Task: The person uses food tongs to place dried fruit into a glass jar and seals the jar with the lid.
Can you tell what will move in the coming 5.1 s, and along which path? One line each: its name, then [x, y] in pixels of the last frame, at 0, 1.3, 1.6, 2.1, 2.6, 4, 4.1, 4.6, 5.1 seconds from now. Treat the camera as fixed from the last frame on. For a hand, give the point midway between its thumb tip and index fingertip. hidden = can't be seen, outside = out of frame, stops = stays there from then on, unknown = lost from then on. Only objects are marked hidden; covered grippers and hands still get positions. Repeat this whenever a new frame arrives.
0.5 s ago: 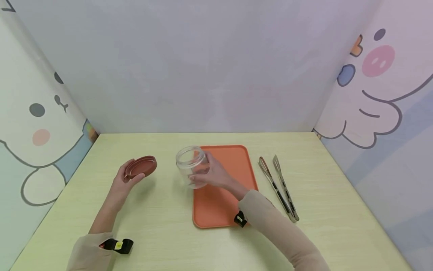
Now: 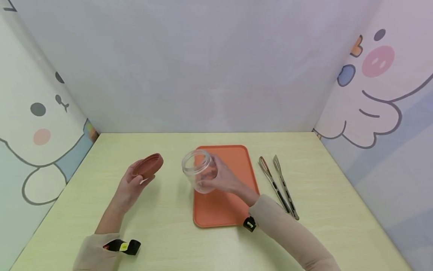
clear glass jar: [200, 171] [208, 180] [207, 181] [206, 181] [207, 182] stops
reddish-brown jar lid: [149, 166] [175, 178] [180, 180] [188, 181] [192, 182] stops
left hand: [141, 168] [174, 175] [179, 177] [188, 177] [192, 178] [195, 182] [195, 182] [192, 181] [191, 177]
right hand: [200, 169] [209, 183] [208, 184] [207, 185] stops

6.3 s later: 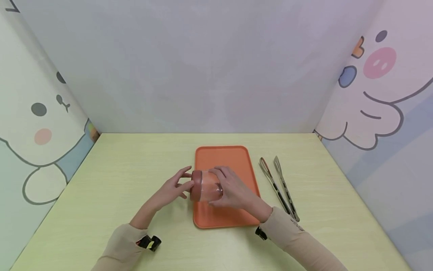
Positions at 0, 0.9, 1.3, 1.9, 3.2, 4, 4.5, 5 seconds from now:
reddish-brown jar lid: [196, 185] [197, 186] [197, 186] [197, 186] [196, 186] [199, 179] [198, 177] [201, 173]
left hand: [193, 178] [196, 185] [195, 182] [195, 182] [195, 183] [192, 187] [194, 187] [193, 182]
right hand: [208, 190] [208, 191] [208, 191] [208, 191] [208, 190] [211, 185] [211, 184] [210, 180]

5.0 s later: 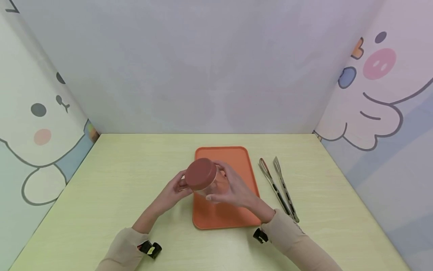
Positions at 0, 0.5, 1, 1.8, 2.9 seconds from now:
clear glass jar: [210, 183] [204, 188] [196, 190] [182, 187] [174, 183]
reddish-brown jar lid: [201, 174] [199, 176] [194, 177] [180, 173] [173, 170]
left hand: [193, 183] [188, 183] [183, 182] [168, 179] [161, 174]
right hand: [209, 181] [207, 180] [200, 181] [186, 177] [177, 173]

